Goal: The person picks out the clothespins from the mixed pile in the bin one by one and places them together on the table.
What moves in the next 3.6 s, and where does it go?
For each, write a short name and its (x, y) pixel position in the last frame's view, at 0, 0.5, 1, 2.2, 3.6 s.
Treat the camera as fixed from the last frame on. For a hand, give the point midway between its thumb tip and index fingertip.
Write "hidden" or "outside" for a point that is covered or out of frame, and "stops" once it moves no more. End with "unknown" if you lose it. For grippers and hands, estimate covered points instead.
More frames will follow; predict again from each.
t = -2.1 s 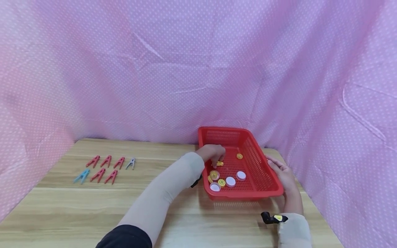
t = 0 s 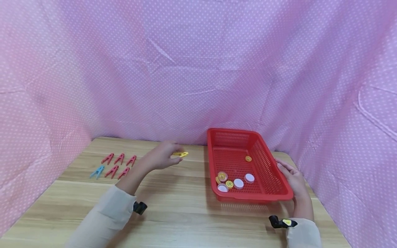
yellow clothespin: (181, 154) (156, 161) (142, 160) (137, 174) hidden
left hand: (181, 158) (155, 164) (140, 164) (136, 179) unknown

